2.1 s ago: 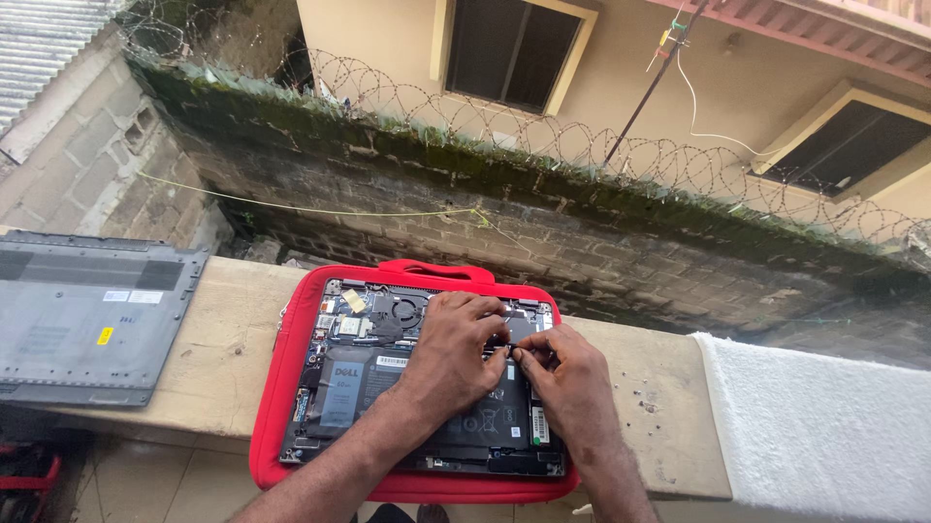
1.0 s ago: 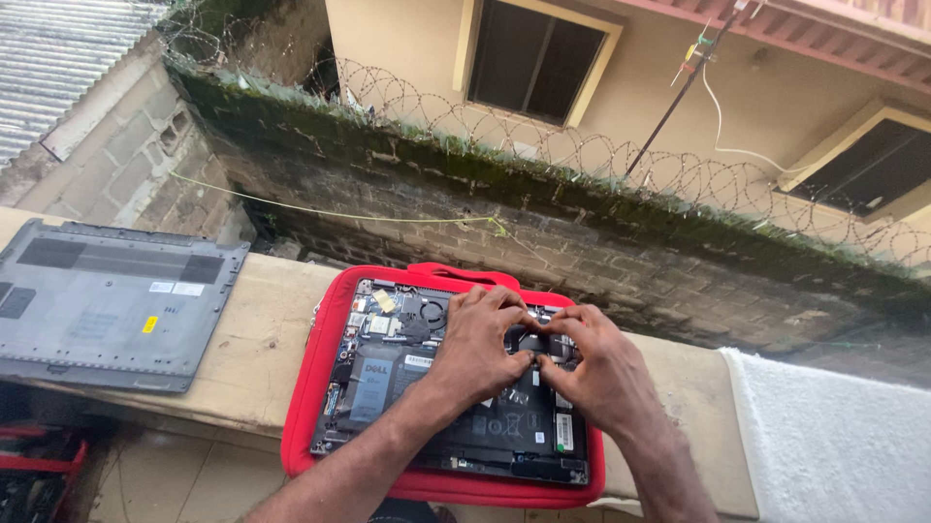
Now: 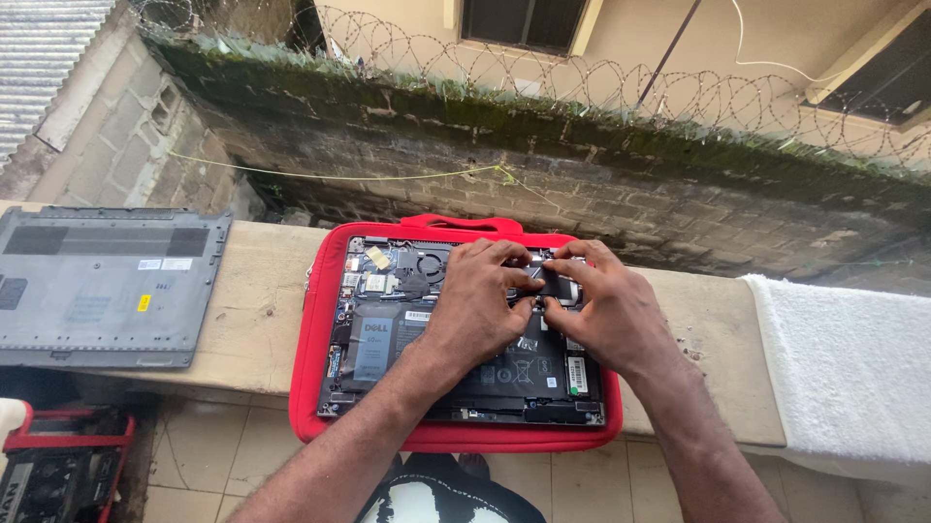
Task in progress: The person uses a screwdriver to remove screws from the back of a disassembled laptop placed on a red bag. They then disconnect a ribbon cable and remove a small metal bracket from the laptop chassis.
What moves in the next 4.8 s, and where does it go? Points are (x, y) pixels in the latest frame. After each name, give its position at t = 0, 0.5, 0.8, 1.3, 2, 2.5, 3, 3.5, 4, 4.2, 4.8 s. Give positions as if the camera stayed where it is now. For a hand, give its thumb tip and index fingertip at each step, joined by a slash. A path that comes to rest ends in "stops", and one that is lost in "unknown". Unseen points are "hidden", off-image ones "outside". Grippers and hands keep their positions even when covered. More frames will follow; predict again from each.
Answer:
small precision screwdriver: hidden hidden hidden hidden (626, 313) (652, 319) (682, 350) (708, 377) (682, 375) (681, 365) (613, 324)
left hand: (529, 303)/(538, 287) (528, 308)/(529, 303) (534, 304)/(529, 300) (536, 303)/(527, 304) (539, 302)/(529, 295) (467, 375)/(467, 331) (463, 365)/(469, 320) (534, 372)/(545, 342) (532, 375)/(542, 343) (533, 377)/(541, 344) (528, 378)/(541, 337)
right hand: (550, 310)/(553, 265) (563, 318)/(554, 297) (559, 320)/(558, 309) (561, 318)/(559, 309) (594, 299)/(585, 282) (625, 289)/(592, 288) (526, 466)/(503, 444) (680, 378)/(675, 362) (660, 380)/(665, 372) (661, 368)/(667, 365) (574, 333)/(577, 318)

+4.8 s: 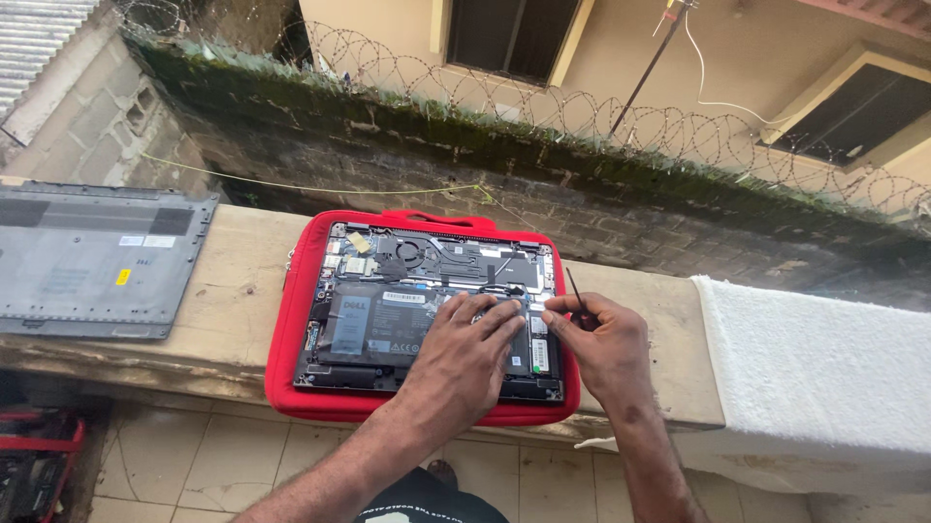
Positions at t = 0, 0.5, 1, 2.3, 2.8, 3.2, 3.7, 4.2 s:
small precision screwdriver: (583, 309) (576, 301) (575, 300) (564, 295) (551, 287) (548, 289) (548, 286) (540, 271)
left hand: (504, 355)/(518, 317) (510, 355)/(517, 315) (508, 352)/(516, 316) (517, 332)/(518, 313) (518, 332)/(519, 311) (512, 335)/(520, 314) (494, 333)/(519, 315) (507, 329)/(518, 310)
right hand: (548, 317)/(551, 304) (544, 310)/(547, 298) (543, 308)/(545, 298) (539, 307)/(543, 292) (529, 306)/(532, 295) (535, 309)/(531, 296) (532, 308)/(533, 297) (537, 304)/(538, 299)

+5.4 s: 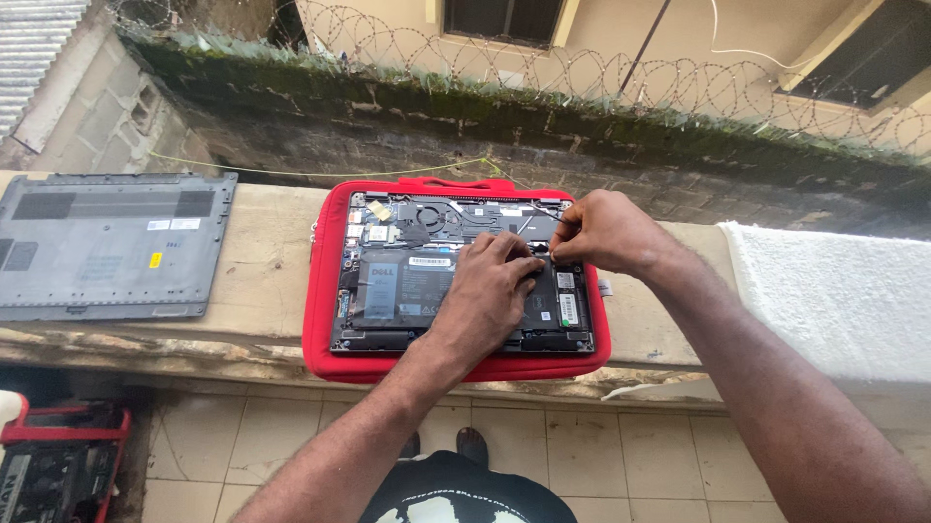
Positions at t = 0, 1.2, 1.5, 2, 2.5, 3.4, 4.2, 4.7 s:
small precision screwdriver: (553, 216) (577, 249) (587, 254) (570, 259) (569, 257) (564, 255) (553, 251) (556, 249)
right hand: (561, 256)/(560, 251) (583, 251)/(576, 235) (609, 261)/(594, 249) (612, 250)/(582, 250) (612, 252)/(585, 247) (593, 258)/(577, 249) (574, 232)/(552, 212) (577, 229)/(549, 208)

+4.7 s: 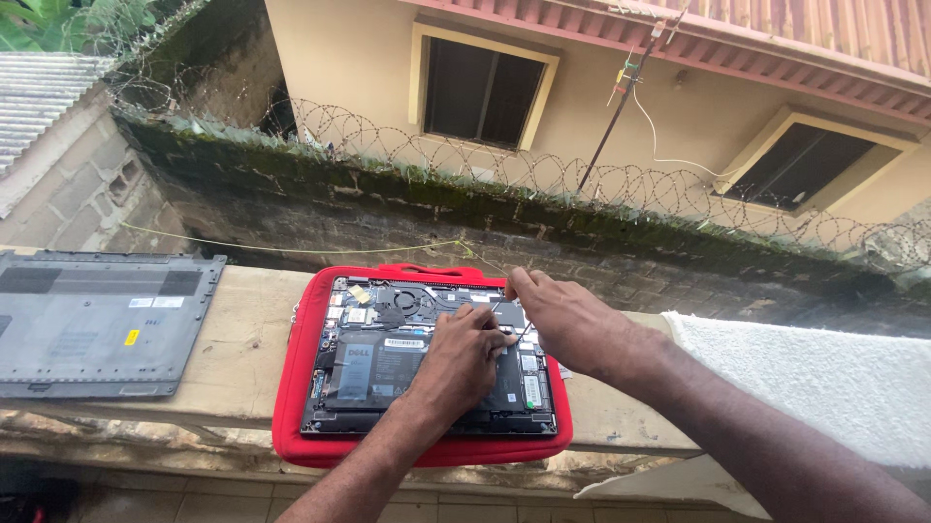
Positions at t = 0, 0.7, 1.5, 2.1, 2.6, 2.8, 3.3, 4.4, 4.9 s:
right hand: (543, 310)/(517, 290) (532, 297)/(526, 284) (535, 306)/(522, 291) (531, 316)/(525, 291) (539, 315)/(521, 294) (529, 320)/(530, 298) (515, 318)/(521, 298) (513, 330)/(504, 303) (513, 325)/(506, 302)

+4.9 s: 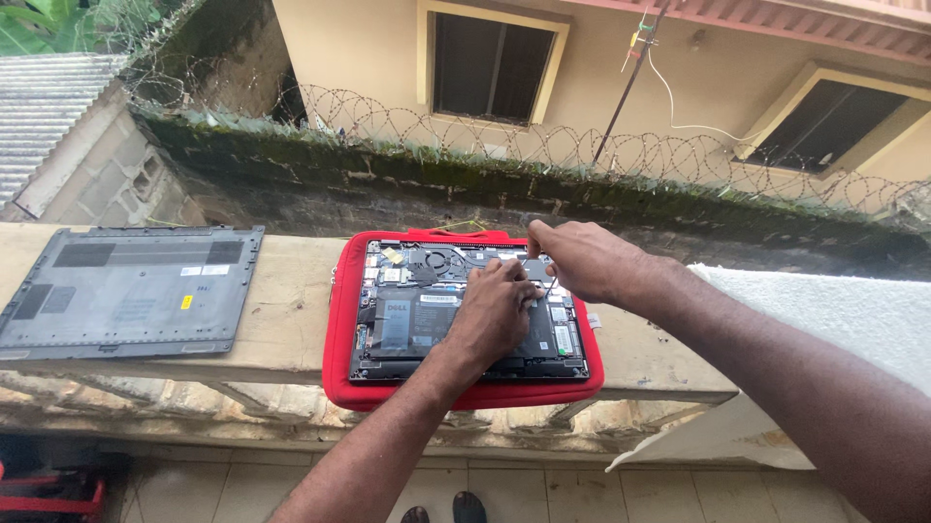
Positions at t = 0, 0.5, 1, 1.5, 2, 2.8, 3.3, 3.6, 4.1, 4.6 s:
small precision screwdriver: (553, 282) (552, 283) (552, 284) (591, 217) (653, 296) (680, 323) (681, 325) (683, 311) (556, 288) (504, 293)
left hand: (528, 302)/(540, 296) (527, 302)/(539, 296) (526, 302)/(539, 293) (526, 301)/(538, 295) (528, 303)/(547, 300) (545, 307)/(556, 294) (585, 319)/(591, 310) (611, 328)/(611, 319) (587, 319)/(595, 306) (456, 310)/(455, 304)
right hand: (548, 271)/(540, 250) (545, 277)/(539, 251) (546, 274)/(537, 250) (614, 238)/(599, 235) (656, 311)/(649, 305) (675, 343)/(672, 335) (668, 340)/(670, 338) (677, 330)/(672, 326) (597, 310)/(577, 308) (531, 314)/(511, 291)

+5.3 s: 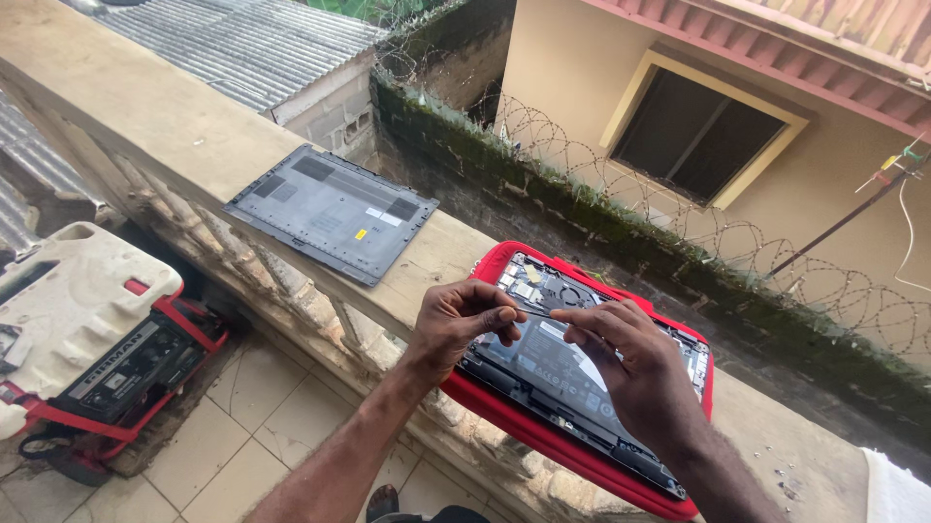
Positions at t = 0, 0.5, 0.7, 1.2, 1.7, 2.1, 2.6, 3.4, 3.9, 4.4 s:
small precision screwdriver: (544, 314) (516, 314) (524, 323) (522, 332) (491, 323) (489, 334) (481, 347) (469, 344) (470, 339) (471, 333)
left hand: (506, 312)/(511, 307) (492, 314)/(496, 311) (489, 318)/(493, 317) (484, 316)/(493, 316) (469, 317)/(476, 317) (469, 340)/(470, 322) (468, 348)/(466, 329) (465, 348)/(462, 326) (466, 341)/(462, 328) (471, 345)/(462, 335)
right hand: (570, 345)/(555, 317) (542, 338)/(525, 315) (548, 339)/(522, 321) (511, 343)/(492, 312) (489, 333)/(474, 312) (492, 345)/(474, 328) (493, 355)/(473, 348) (492, 332)/(486, 349) (447, 321)/(465, 313) (475, 315)/(480, 316)

